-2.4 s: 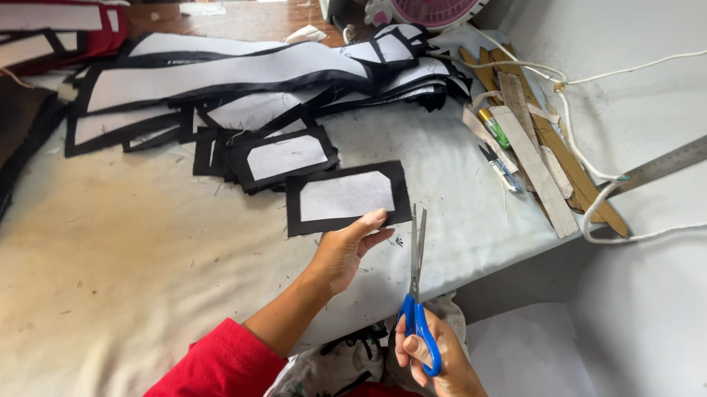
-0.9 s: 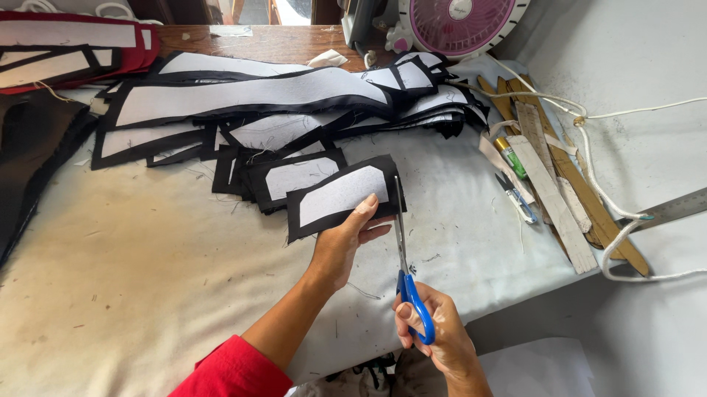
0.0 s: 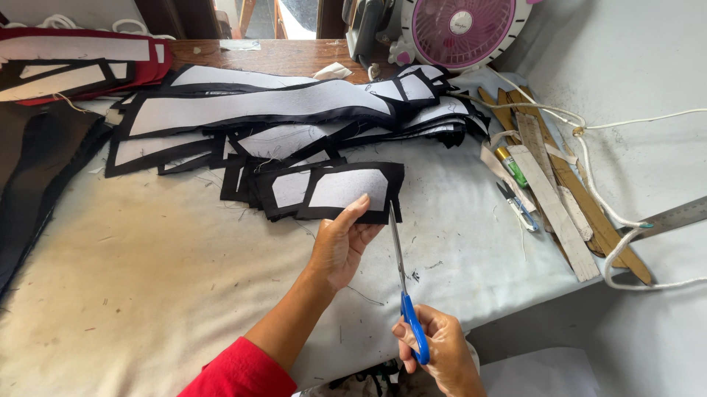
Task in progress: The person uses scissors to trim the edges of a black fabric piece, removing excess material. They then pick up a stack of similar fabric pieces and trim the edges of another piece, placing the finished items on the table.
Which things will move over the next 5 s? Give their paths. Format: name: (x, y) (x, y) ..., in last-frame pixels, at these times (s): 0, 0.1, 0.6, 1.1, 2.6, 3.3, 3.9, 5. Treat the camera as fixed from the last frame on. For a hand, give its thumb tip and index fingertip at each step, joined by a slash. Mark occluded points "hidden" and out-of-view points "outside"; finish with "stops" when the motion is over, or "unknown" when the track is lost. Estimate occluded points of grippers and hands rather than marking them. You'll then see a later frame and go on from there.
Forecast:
blue-handled scissors: (405, 296) (408, 300) (430, 316) (436, 322) (422, 317) (426, 328) stops
black fabric piece with white interfacing: (350, 191) (354, 194) (363, 206) (357, 214) (371, 235) (368, 221) (374, 228) (377, 231)
left hand: (367, 200)/(376, 200) (368, 202)/(375, 203) (385, 256)/(349, 190) (385, 232)/(381, 202) (390, 234)/(390, 233) (382, 229)/(393, 228) (389, 236)/(402, 238) (381, 242)/(398, 242)
right hand: (394, 326)/(399, 334) (398, 333)/(402, 341) (420, 355)/(423, 362) (426, 363)/(430, 364) (406, 348)/(410, 361) (421, 363)/(413, 367) (416, 363)/(413, 366) (414, 364)/(414, 371)

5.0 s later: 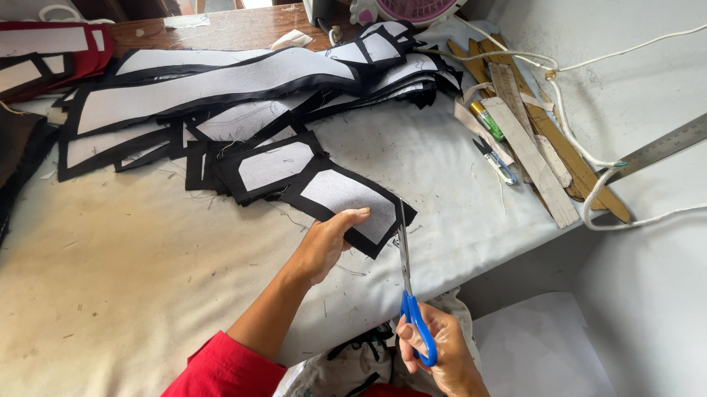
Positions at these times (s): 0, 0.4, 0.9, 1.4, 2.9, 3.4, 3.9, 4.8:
blue-handled scissors: (408, 292) (408, 293) (411, 297) (409, 297) (405, 296) (404, 295) (385, 255) (338, 213)
black fabric piece with white interfacing: (348, 203) (352, 205) (339, 196) (363, 202) (357, 200) (363, 206) (332, 175) (288, 160)
left hand: (353, 214)/(373, 212) (360, 217)/(377, 214) (365, 217)/(362, 222) (369, 228)/(359, 227) (366, 208)/(364, 219) (375, 216)/(339, 228) (344, 184)/(342, 188) (300, 154)/(285, 175)
right hand: (399, 329)/(401, 335) (399, 329)/(400, 334) (408, 332)/(399, 334) (408, 334)/(398, 334) (399, 331)/(400, 337) (400, 330)/(397, 335) (378, 288)/(380, 294) (335, 241)/(339, 252)

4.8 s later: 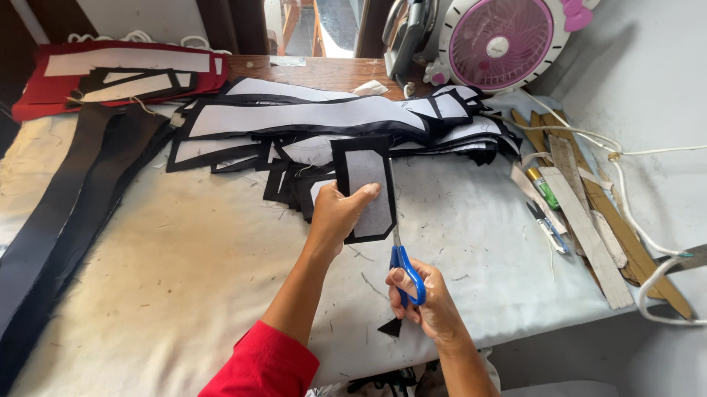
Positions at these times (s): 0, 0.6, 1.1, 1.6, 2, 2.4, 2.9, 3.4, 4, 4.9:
blue-handled scissors: (398, 246) (397, 245) (394, 247) (405, 245) (402, 245) (407, 262) (409, 268) (410, 267) (409, 271) (480, 235)
black fabric piece with white interfacing: (366, 190) (364, 188) (357, 191) (377, 208) (372, 207) (361, 214) (362, 230) (362, 229) (360, 226) (409, 227)
left hand: (377, 186)/(361, 202) (378, 183)/(342, 201) (364, 167)/(358, 170) (381, 185)/(372, 197) (378, 185)/(377, 188) (372, 192)/(364, 196) (379, 212)/(365, 218) (379, 212)/(363, 217) (375, 209)/(365, 216) (407, 214)/(405, 218)
right hand: (391, 270)/(390, 283) (389, 271)/(392, 285) (389, 275)/(393, 286) (396, 268)/(394, 281) (393, 272)/(395, 285) (407, 292)/(398, 297) (412, 297)/(402, 303) (414, 297)/(401, 303) (405, 301)/(406, 310) (439, 249)/(446, 247)

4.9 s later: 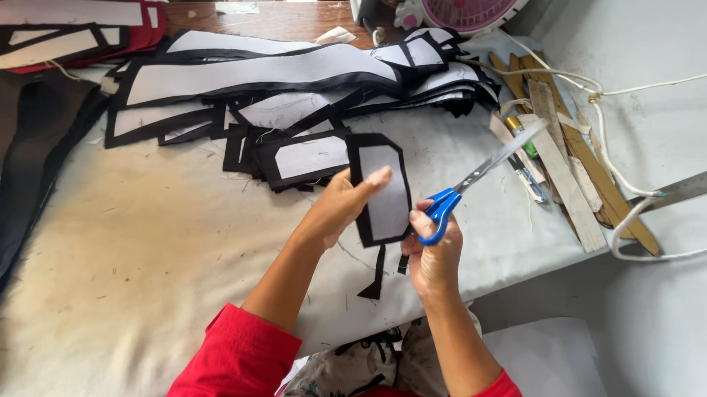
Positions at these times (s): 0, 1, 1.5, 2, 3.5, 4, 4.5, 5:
blue-handled scissors: (455, 192) (392, 251) (387, 254) (387, 253) (388, 258) (387, 259) (398, 245) (388, 249)
black fabric piece with white interfacing: (381, 190) (321, 148) (324, 150) (323, 153) (332, 150) (332, 150) (335, 156) (347, 139)
left hand: (377, 177)/(376, 180) (330, 146)/(337, 145) (335, 147)/(347, 149) (334, 147)/(348, 151) (332, 148)/(339, 151) (333, 149)/(337, 155) (330, 160)/(326, 156) (343, 147)/(355, 151)
right hand: (414, 210)/(421, 207) (402, 285)/(391, 291) (390, 282)/(390, 294) (388, 283)/(392, 293) (391, 287)/(392, 299) (387, 290)/(394, 301) (399, 277)/(395, 286) (390, 279)/(390, 289)

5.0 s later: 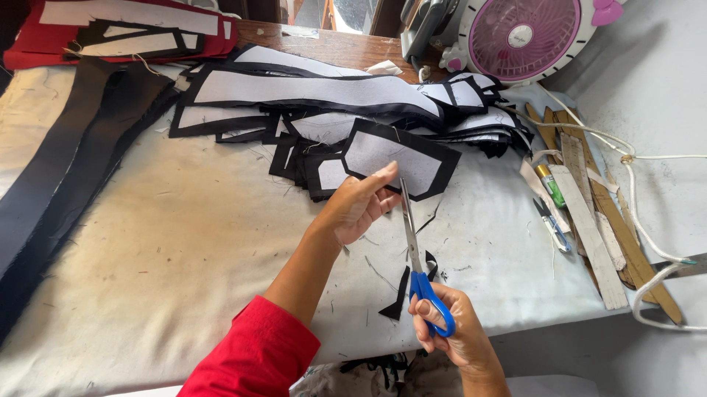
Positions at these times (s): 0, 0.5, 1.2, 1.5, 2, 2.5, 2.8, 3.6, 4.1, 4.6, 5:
blue-handled scissors: (418, 272) (423, 271) (420, 272) (418, 274) (428, 265) (429, 273) (433, 262) (433, 257) (431, 260) (439, 255) (438, 256)
black fabric piece with white interfacing: (398, 162) (371, 155) (372, 157) (368, 158) (378, 157) (377, 163) (385, 172) (388, 177) (386, 176) (400, 186) (399, 184)
left hand: (394, 169)/(402, 174) (379, 157)/(397, 167) (381, 158)/(397, 170) (376, 158)/(393, 168) (394, 173)/(396, 172) (401, 168)/(409, 171) (411, 174)/(419, 178) (418, 181)/(412, 185) (417, 178)/(420, 182) (433, 191)/(431, 192) (431, 191)/(432, 196)
right hand: (417, 301)/(413, 312) (425, 302)/(414, 311) (415, 301)/(415, 313) (412, 304)/(413, 314) (430, 297)/(411, 300) (425, 305)/(408, 307) (429, 293)/(412, 297) (428, 283)/(413, 294) (418, 286)/(416, 297) (432, 280)/(418, 292) (429, 282)/(419, 293)

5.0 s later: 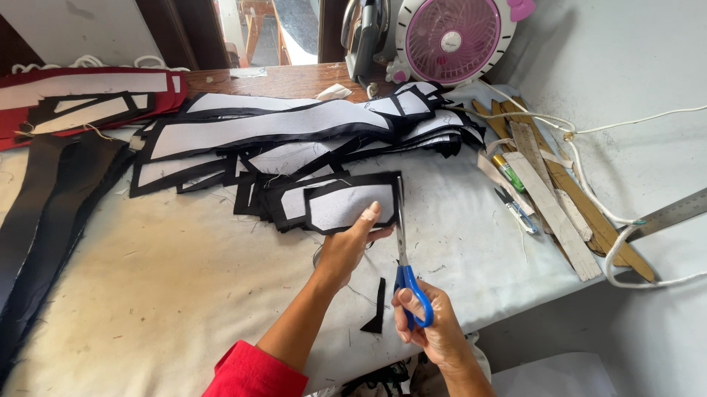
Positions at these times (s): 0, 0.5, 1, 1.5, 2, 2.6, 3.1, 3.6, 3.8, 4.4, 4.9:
blue-handled scissors: (403, 265) (407, 263) (406, 268) (376, 283) (378, 285) (377, 285) (418, 283) (471, 213) stops
black fabric piece with white interfacing: (351, 204) (356, 207) (345, 206) (311, 178) (319, 187) (320, 188) (318, 184) (324, 179) (329, 181) (331, 181) (345, 189)
thin black fabric strip: hidden hidden hidden (384, 223) (384, 223) (384, 223) (384, 223) (384, 223) (385, 226) (378, 252) hidden
left hand: (380, 205)/(385, 209) (385, 209)/(387, 214) (375, 212)/(377, 212) (322, 184)/(325, 192) (327, 189)/(328, 196) (328, 191)/(330, 199) (323, 190)/(323, 191) (327, 187)/(327, 189) (331, 188)/(330, 190) (332, 188)/(331, 188) (343, 195)/(341, 193)
right hand: (401, 291)/(396, 303) (406, 288)/(398, 301) (407, 294)/(397, 305) (387, 308)/(388, 321) (388, 310)/(392, 323) (385, 313)/(392, 323) (423, 288)/(413, 298) (435, 218)/(433, 201) (386, 216)/(384, 195) (393, 263)/(383, 259) (344, 246)/(338, 227)

